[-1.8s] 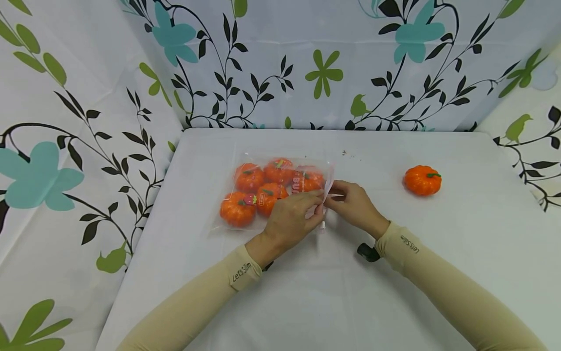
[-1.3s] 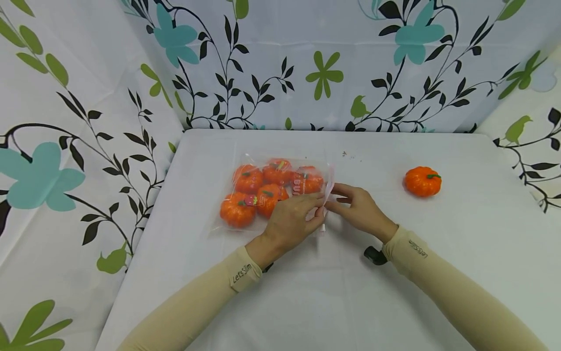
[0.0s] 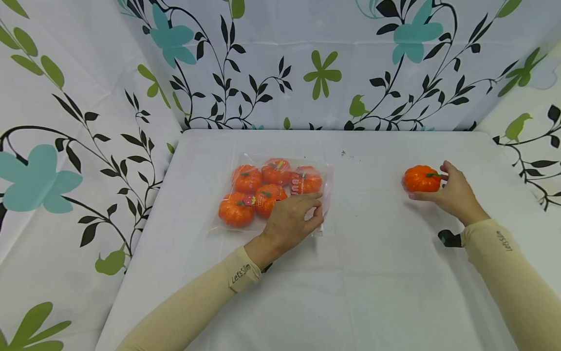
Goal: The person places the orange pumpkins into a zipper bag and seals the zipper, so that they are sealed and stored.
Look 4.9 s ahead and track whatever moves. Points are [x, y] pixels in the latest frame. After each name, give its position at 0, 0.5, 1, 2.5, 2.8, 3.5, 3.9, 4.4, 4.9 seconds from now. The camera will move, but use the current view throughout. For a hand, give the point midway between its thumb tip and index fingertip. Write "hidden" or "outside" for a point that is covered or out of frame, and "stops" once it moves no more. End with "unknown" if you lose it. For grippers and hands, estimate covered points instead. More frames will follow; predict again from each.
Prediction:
small orange pumpkin: [422, 180] [418, 181] [381, 182] hidden hidden hidden [295, 205] [303, 206] [303, 206]
left hand: [315, 208] [315, 208] [315, 211] [319, 216] [319, 214] [317, 215] [319, 216] [318, 220] [322, 232]
right hand: [422, 176] [416, 177] [378, 180] [305, 203] unknown

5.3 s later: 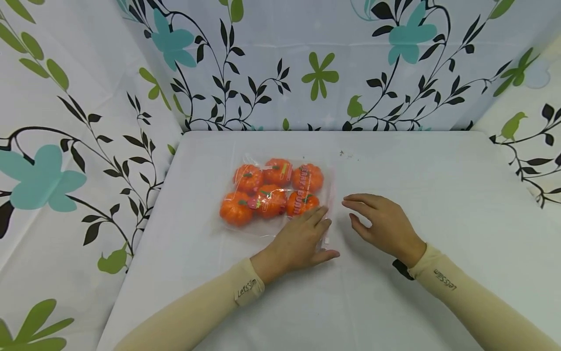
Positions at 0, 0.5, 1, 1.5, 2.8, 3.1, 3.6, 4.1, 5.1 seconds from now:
left hand: [328, 237] [329, 241] [321, 246] [323, 244] [320, 233] [320, 229] [326, 227] [324, 227] [333, 236]
right hand: [342, 211] [338, 217] [330, 237] [326, 239] [320, 211] [319, 202] [327, 186] [328, 174] [329, 169]

